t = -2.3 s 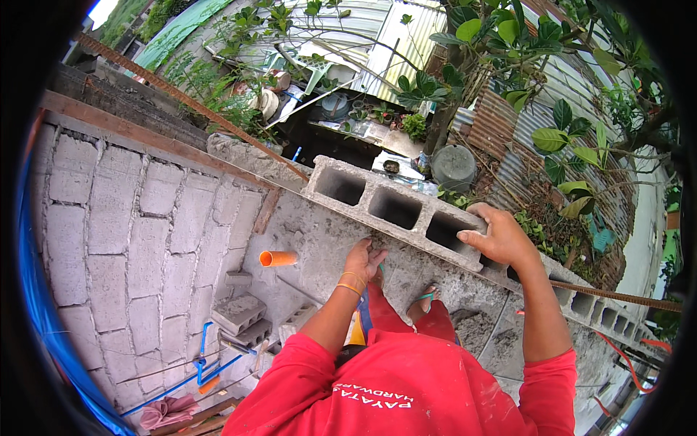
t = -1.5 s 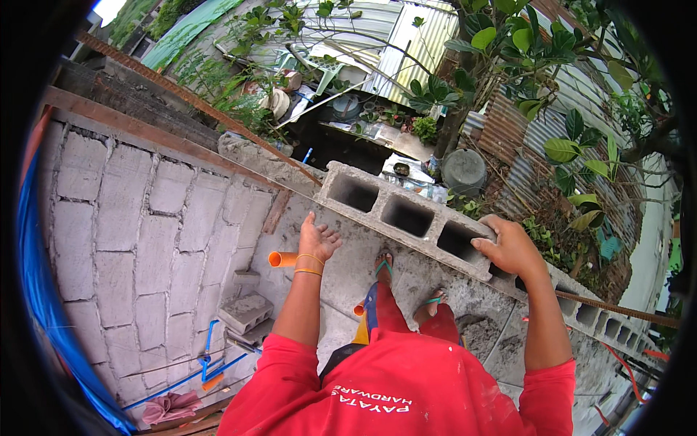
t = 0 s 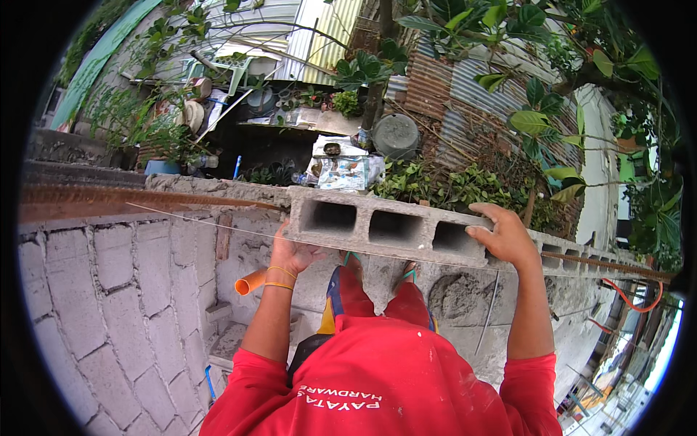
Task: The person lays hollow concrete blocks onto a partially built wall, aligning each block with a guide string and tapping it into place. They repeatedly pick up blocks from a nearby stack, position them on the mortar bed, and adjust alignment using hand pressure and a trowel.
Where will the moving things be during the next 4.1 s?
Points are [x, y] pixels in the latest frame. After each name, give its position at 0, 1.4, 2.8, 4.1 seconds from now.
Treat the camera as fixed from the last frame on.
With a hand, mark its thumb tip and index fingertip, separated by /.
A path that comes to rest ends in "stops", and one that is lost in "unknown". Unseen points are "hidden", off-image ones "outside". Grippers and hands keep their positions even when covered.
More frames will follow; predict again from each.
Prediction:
three-cell hollow concrete block: [390, 227] [397, 213] stops
wooden-handled masonry trowel: hidden [565, 340] [570, 319] [519, 305]
left hand: [290, 219]/[312, 219] [387, 297]/[388, 286] [432, 376]/[429, 369] [465, 349]/[463, 341]
right hand: [471, 232]/[475, 209] [448, 385]/[445, 385] [546, 320]/[547, 322] [487, 316]/[488, 312]

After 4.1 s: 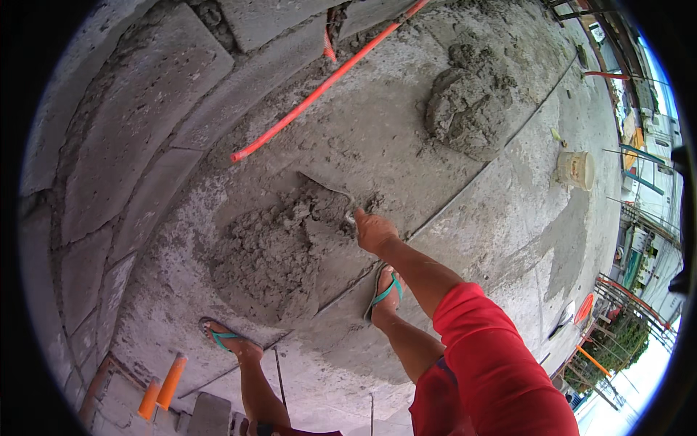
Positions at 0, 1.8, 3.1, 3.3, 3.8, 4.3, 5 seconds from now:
wooden-handled masonry trowel: [340, 201] [259, 262] hidden hidden hidden hidden hidden
left hand: [272, 417]/[254, 405] [272, 434]/[251, 421] unknown
right hand: [363, 236]/[361, 223] [331, 273]/[334, 264] unknown

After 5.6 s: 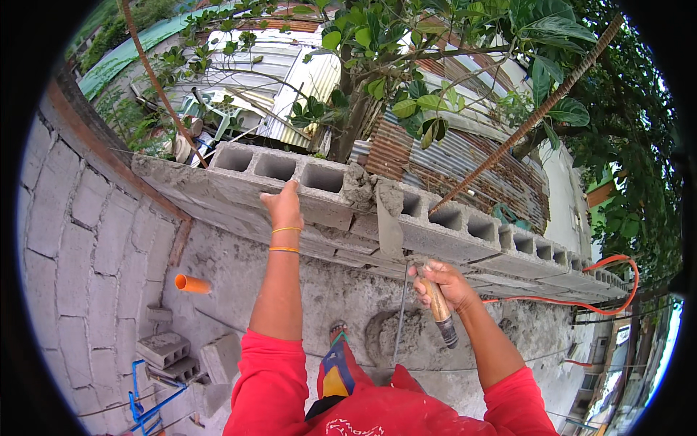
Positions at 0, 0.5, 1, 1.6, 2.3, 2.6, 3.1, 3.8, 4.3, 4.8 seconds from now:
wooden-handled masonry trowel: [405, 254] [373, 247] [390, 224] [415, 247] [372, 274] [344, 250] [370, 264] [400, 282] [270, 257] [289, 244]
left hand: [296, 181]/[268, 197] [294, 177]/[264, 192] [294, 177]/[264, 197] [282, 234]/[269, 237] [282, 398]/[281, 399] [284, 385]/[284, 386] [268, 388]/[268, 388] [259, 399]/[258, 398] [210, 385]/[211, 382] [197, 410]/[199, 409]
right hand: [424, 267]/[413, 272] [404, 240]/[377, 259] [407, 203]/[377, 220] [441, 245]/[412, 255] [377, 293]/[390, 281] [350, 270]/[367, 266] [391, 290]/[401, 284] [413, 303]/[423, 291] [276, 278]/[287, 269] [304, 260]/[310, 246]

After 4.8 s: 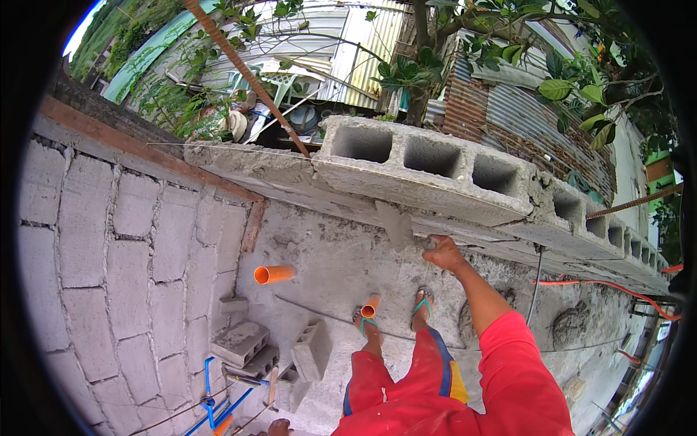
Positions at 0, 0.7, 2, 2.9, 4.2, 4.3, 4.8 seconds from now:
wooden-handled masonry trowel: [405, 234] [541, 275] [577, 345] [440, 380] hidden hidden hidden
three-cell hollow concrete block: [311, 349] [311, 349] [311, 349] [311, 349] [311, 352] [320, 346] [340, 298]
left hand: [288, 417]/[290, 415] [316, 368]/[315, 364] [306, 175]/[313, 152] [264, 350]/[261, 345] [335, 412]/[336, 409] [346, 420]/[346, 418] [396, 420]/[400, 417]
right hand: [426, 254]/[430, 235] [558, 307]/[554, 290] [582, 348]/[577, 346] [442, 377]/[439, 380] [332, 399]/[333, 395] [334, 396]/[334, 392] [356, 346]/[360, 340]

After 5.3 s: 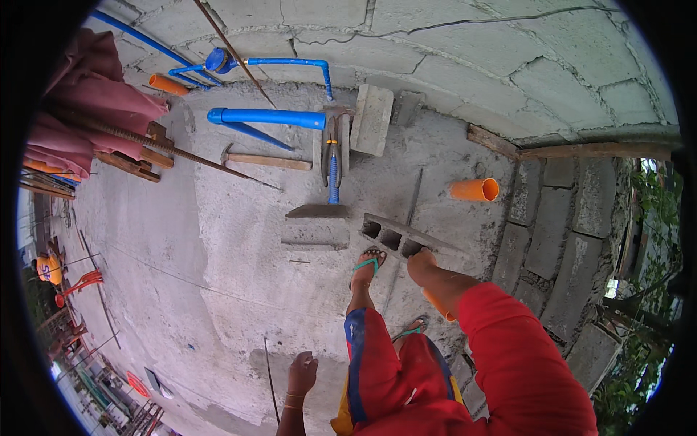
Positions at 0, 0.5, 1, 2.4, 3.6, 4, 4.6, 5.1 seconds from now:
three-cell hollow concrete block: [405, 239] [567, 371] [592, 433] hidden [671, 284] [665, 281] [665, 281] [650, 266]
left hand: [316, 360]/[310, 353] [473, 322]/[446, 304] [529, 383]/[521, 371] [669, 234]/[668, 220] [644, 248]/[641, 237] [644, 249]/[641, 238] [667, 247]/[662, 234] [627, 183]/[616, 189]
right hand: [417, 274]/[418, 268] [501, 407]/[507, 394] outside [655, 308]/[659, 303] [621, 317]/[626, 312] [634, 347]/[631, 347] [623, 306]/[622, 296] [624, 311]/[624, 299]

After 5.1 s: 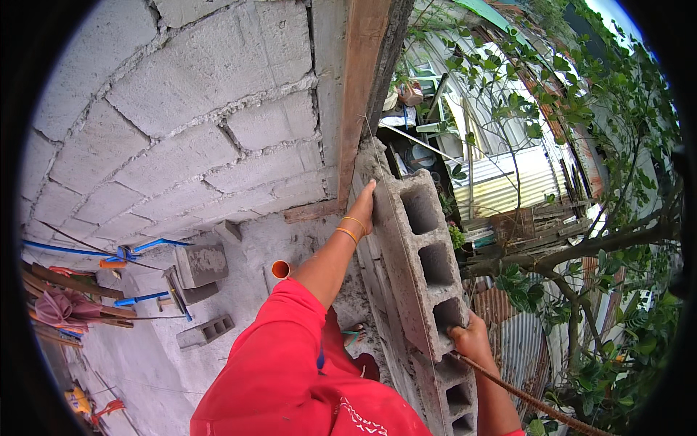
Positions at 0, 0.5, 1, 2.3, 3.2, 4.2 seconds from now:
left hand: [373, 180]/[385, 190] [376, 176]/[392, 186] [372, 176]/[389, 184] [374, 177]/[381, 193] [387, 180]/[391, 198] [371, 231]/[371, 222]

